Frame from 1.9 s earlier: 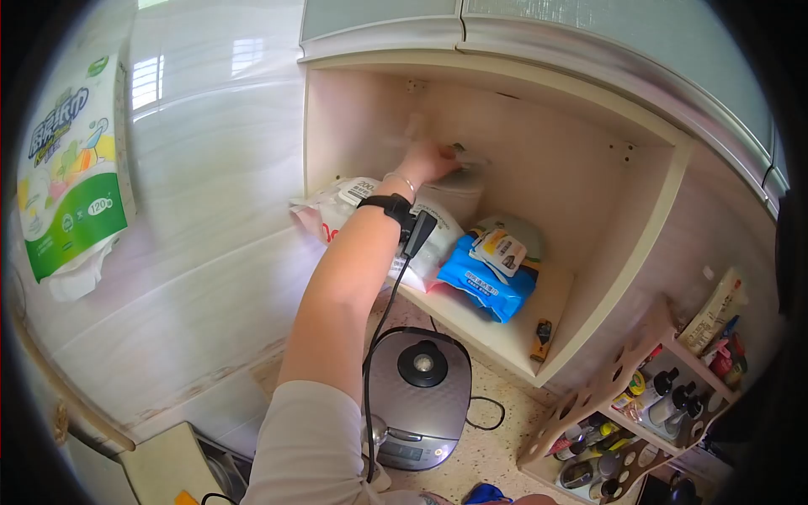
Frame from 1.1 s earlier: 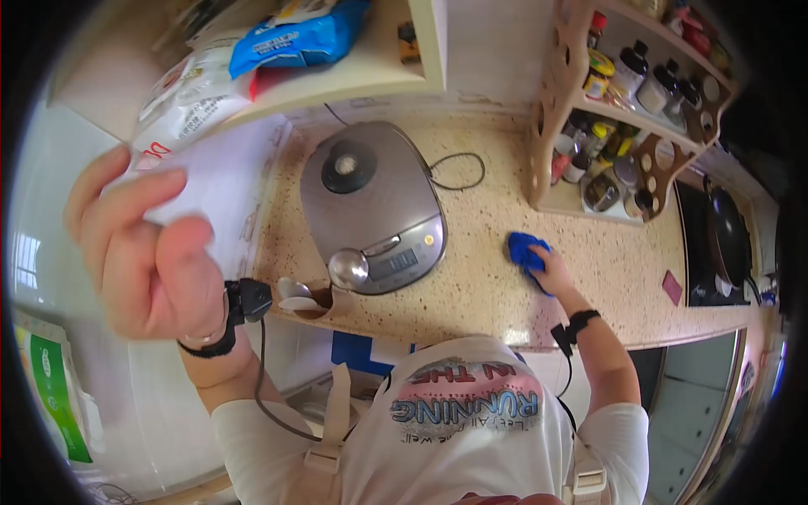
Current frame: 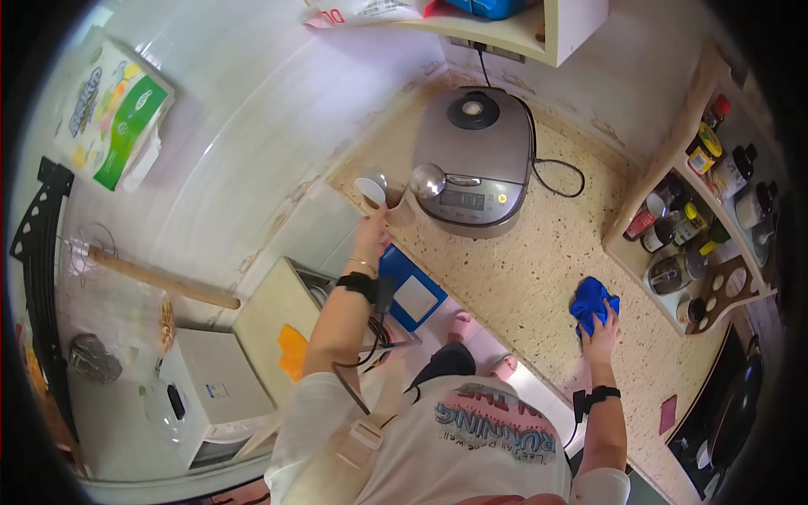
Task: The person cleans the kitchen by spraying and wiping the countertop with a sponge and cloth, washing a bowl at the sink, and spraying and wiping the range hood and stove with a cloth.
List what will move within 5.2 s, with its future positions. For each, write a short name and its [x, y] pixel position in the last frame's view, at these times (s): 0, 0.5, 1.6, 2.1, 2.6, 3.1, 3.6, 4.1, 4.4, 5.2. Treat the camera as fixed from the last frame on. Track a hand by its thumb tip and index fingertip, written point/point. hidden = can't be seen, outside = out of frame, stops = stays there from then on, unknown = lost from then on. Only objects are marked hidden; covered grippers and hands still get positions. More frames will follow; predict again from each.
blue cloth: [592, 304] [597, 341] [606, 421] [650, 396] [648, 342] stops
beige utensil holder with ladles: [394, 206] [361, 223] [594, 412] [638, 404] [642, 333] [672, 314] [653, 332] [660, 322] [667, 318] [707, 182]
left hand: [385, 205]/[381, 211] [373, 233]/[377, 228] [559, 382]/[568, 371] [589, 384]/[599, 374] [610, 334]/[614, 333] [648, 336]/[654, 299] [650, 295]/[650, 299] [640, 355]/[662, 285] [642, 354]/[673, 281] [684, 240]/[693, 163]
right hand: [583, 330]/[592, 316] [599, 363]/[604, 350] [575, 396]/[600, 380] [638, 367]/[645, 362] [595, 375]/[643, 336] [675, 336]/[679, 306] [655, 340]/[652, 327] [678, 330]/[676, 314] [693, 316]/[692, 282] [699, 265]/[697, 255]

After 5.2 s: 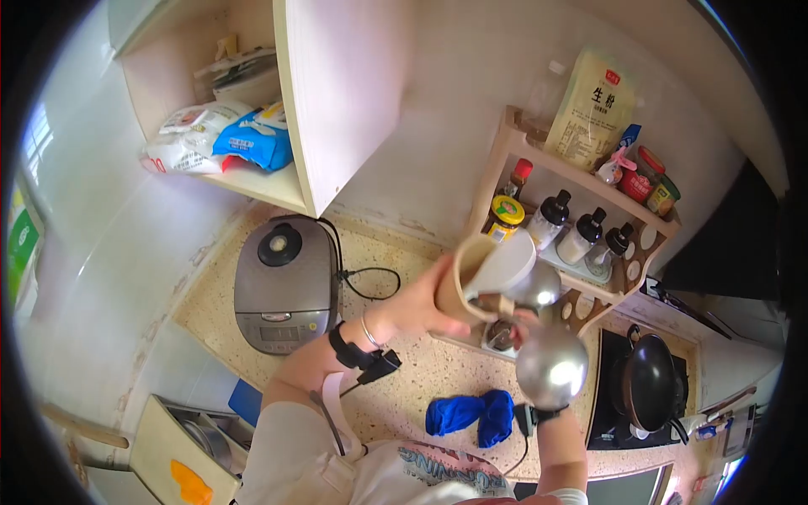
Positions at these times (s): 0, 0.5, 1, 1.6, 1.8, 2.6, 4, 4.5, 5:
blue cloth: [471, 415] [471, 415] [471, 415] [471, 415] [471, 415] [471, 415] [493, 422] [404, 392] [478, 422]
beige utensil holder with ladles: [472, 283] [471, 117] [487, 122] [486, 137] [489, 134] [481, 140] [482, 139] [482, 139] hidden
dark red scouring sponge: [567, 429] [567, 429] [567, 429] [567, 429] [567, 429] [567, 429] [567, 429] [564, 428] [570, 454]
left hand: [466, 334]/[473, 254] [484, 119]/[455, 89] [492, 127]/[473, 104] [491, 123]/[487, 87] [505, 117]/[492, 84] [498, 111]/[482, 102] [471, 418]/[486, 397] [395, 411]/[390, 390] [490, 425]/[476, 412]
right hand: [516, 327]/[512, 319] [490, 394]/[491, 388] [489, 396]/[489, 388] [490, 394]/[491, 386] [489, 394]/[489, 386] [486, 394]/[489, 385] [481, 444]/[481, 431] [564, 446]/[577, 426] [570, 468]/[585, 455]

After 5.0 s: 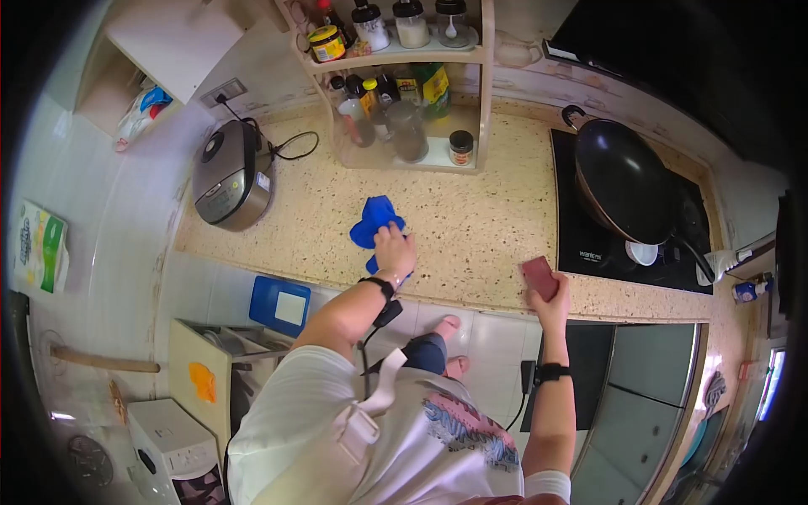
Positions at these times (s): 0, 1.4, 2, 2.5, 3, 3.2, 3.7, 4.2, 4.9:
blue cloth: [376, 225] [689, 370] [722, 319] stops
dark red scouring sponge: [539, 278] [717, 357] [717, 357] [717, 357] [717, 357] [717, 357] [735, 376] [726, 401] [729, 343]
white spray bottle with blue nozzle: hidden [722, 263] [722, 263] [722, 263] [722, 263] [722, 263] [722, 263] [722, 263] [698, 330]
small dark gray rag: hidden [698, 483] [688, 482] [697, 493] [696, 487] [680, 489] hidden hidden hidden
left hand: [410, 236]/[390, 223] [715, 359]/[706, 367] [721, 334]/[728, 319] [709, 390]/[721, 374] [707, 421]/[715, 408] [717, 374]/[716, 363] [728, 385]/[727, 383] [740, 322]/[743, 305] [724, 318]/[723, 298]
right hand: [533, 292]/[551, 274] [721, 387]/[726, 387] [675, 486]/[685, 486] unknown

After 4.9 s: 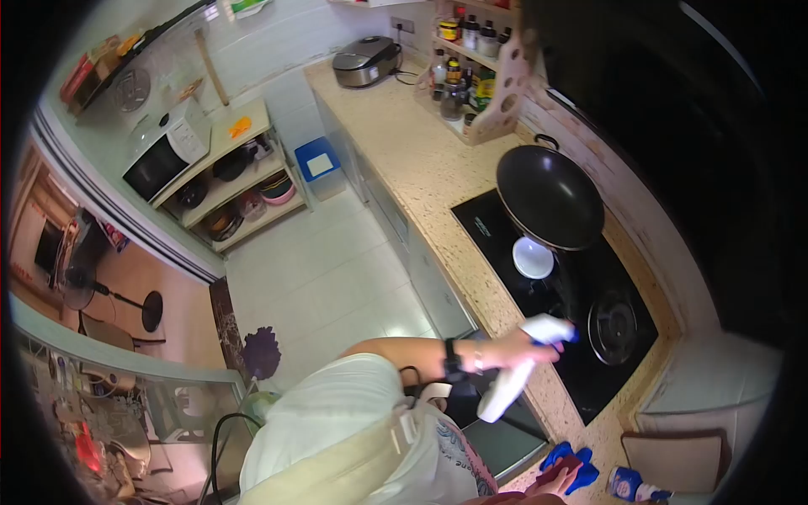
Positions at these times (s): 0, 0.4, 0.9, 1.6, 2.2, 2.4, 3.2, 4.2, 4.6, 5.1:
dark red scouring sponge: [555, 473] [499, 336] [442, 227] [391, 169] [413, 130] [433, 160] [396, 116] [421, 175] [370, 109] [482, 177]
white spray bottle with blue nozzle: [520, 366] [390, 215] [368, 170] [351, 137] [344, 112] [351, 115] [328, 110] [322, 104] [337, 101] [376, 114]
left hand: [554, 359]/[567, 331] [402, 181]/[400, 182] [378, 155]/[371, 157] [364, 119]/[361, 118] [345, 96]/[349, 99] [355, 99]/[356, 101] [335, 98]/[337, 98] [327, 93]/[331, 95] [338, 90]/[345, 91] [390, 96]/[397, 103]
right hand: [569, 468]/[577, 460] [499, 333]/[512, 323] [436, 234]/[444, 220] [383, 192]/[392, 170] [393, 139]/[416, 132] [414, 166]/[438, 162] [377, 126]/[397, 117] [401, 180]/[429, 174] [355, 120]/[373, 111] [462, 174]/[487, 181]

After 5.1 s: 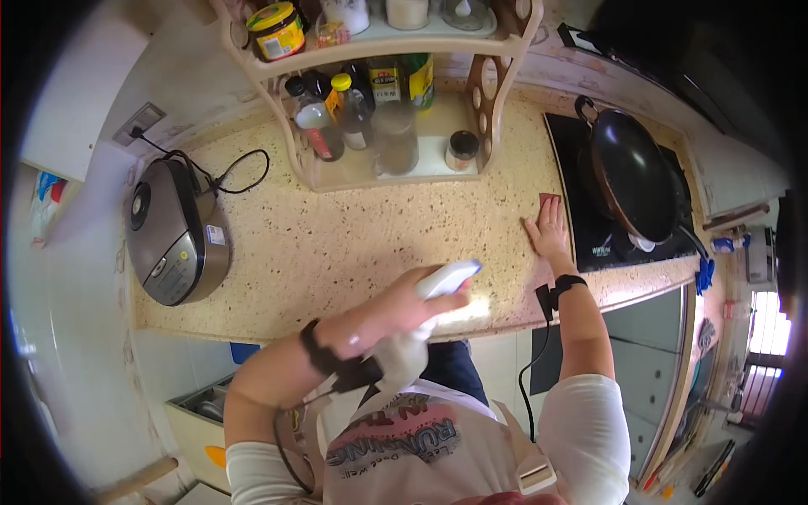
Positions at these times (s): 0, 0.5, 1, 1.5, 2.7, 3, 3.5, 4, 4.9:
dark red scouring sponge: [549, 205] [530, 194] [530, 137] [564, 285] [525, 114] [525, 232] [507, 191] [567, 283] [306, 225]
white spray bottle with blue nozzle: [420, 322] [510, 238] [492, 220] [535, 233] [368, 276] [344, 287] [282, 345] [339, 394] [240, 412]
left hand: [467, 302]/[470, 287] [543, 192]/[540, 205] [521, 206]/[516, 194] [577, 205]/[562, 207] [390, 283]/[368, 263] [353, 298]/[331, 273] [294, 357]/[275, 326] [358, 403]/[332, 370] [255, 420]/[241, 400]
right hand: [523, 222]/[548, 200] [517, 229]/[530, 194] [513, 155]/[530, 132] [564, 303]/[564, 283] [516, 126]/[524, 109] [520, 265]/[526, 233] [483, 223]/[501, 190] [550, 312]/[567, 281] [305, 261]/[311, 221]

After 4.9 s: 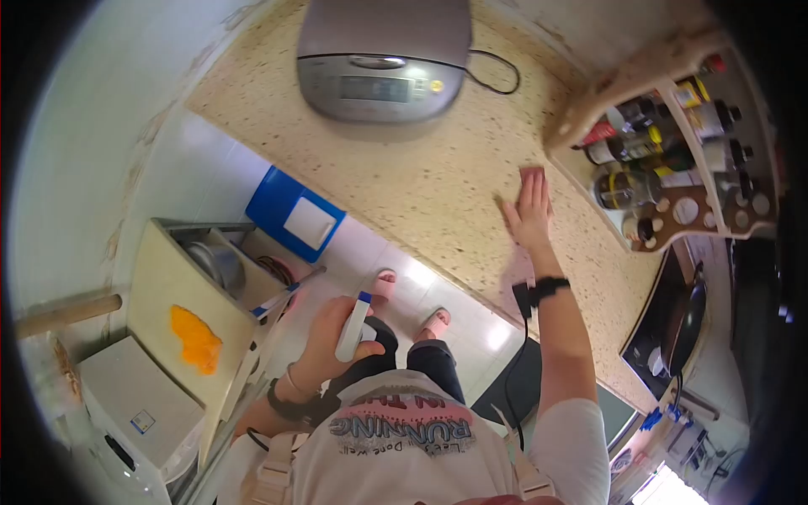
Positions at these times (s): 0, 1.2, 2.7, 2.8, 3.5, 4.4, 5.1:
dark red scouring sponge: [532, 177] [532, 285] [655, 407] [656, 404] [658, 415] [648, 425] [644, 432]
white spray bottle with blue nozzle: [356, 330] [482, 365] [647, 425] [650, 428] [678, 430] [680, 414] [680, 414]
small white bowl: [658, 362] [658, 362] [658, 362] [658, 362] [658, 362] [659, 362] [649, 340]
left hand: [386, 353]/[366, 312] [484, 385]/[482, 353] [644, 431]/[642, 423] [645, 433]/[646, 425] [678, 433]/[684, 428] [659, 374]/[651, 378] [644, 356]/[638, 359]
right hand: [503, 202]/[533, 177] [499, 319]/[527, 285] [645, 404]/[655, 404] [646, 405]/[655, 402] [650, 421]/[656, 415] [639, 429]/[648, 422] [613, 468]/[623, 467]

